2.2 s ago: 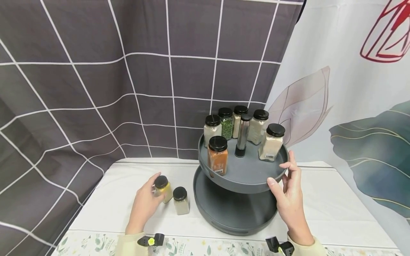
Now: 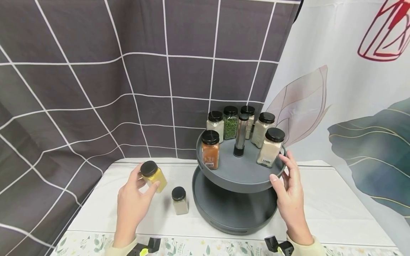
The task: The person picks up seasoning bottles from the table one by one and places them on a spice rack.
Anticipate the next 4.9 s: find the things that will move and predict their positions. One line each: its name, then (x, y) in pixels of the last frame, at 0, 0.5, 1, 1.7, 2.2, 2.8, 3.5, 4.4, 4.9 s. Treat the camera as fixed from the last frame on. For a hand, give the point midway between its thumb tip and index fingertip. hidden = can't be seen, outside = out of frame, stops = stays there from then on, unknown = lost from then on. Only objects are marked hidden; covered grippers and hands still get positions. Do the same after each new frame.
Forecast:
yellow spice jar with black lid: (154, 176) (158, 175) (164, 164) (195, 152) (212, 149) (225, 153) (226, 158) (220, 156) (220, 156)
left hand: (153, 174) (157, 172) (161, 162) (193, 148) (213, 145) (226, 149) (230, 154) (217, 153) (179, 158)

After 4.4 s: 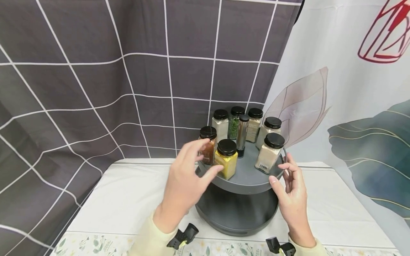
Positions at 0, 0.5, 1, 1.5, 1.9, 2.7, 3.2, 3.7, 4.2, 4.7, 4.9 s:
grey-beige spice jar with black lid: (184, 205) (184, 205) (184, 205) (184, 205) (181, 201) (180, 202) (179, 199) (180, 195) (180, 189) (187, 183) hidden
left hand: (218, 154) (180, 159) (175, 182) (180, 194) (180, 199) (183, 200) (182, 196) (179, 190) (177, 185) (179, 176) (184, 170)
right hand: (279, 173) (280, 172) (286, 167) (285, 164) (281, 167) (281, 171) (285, 170) (283, 172) stops

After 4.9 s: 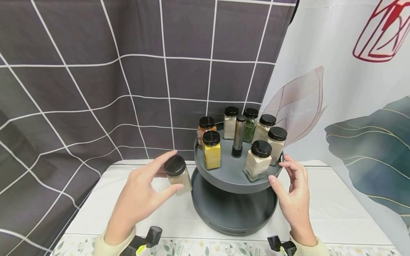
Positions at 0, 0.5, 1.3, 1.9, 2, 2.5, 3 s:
grey-beige spice jar with black lid: (179, 175) (199, 164) (221, 151) (229, 156) stops
left hand: (182, 170) (202, 158) (226, 145) (234, 151) (234, 151) (235, 153) (235, 154)

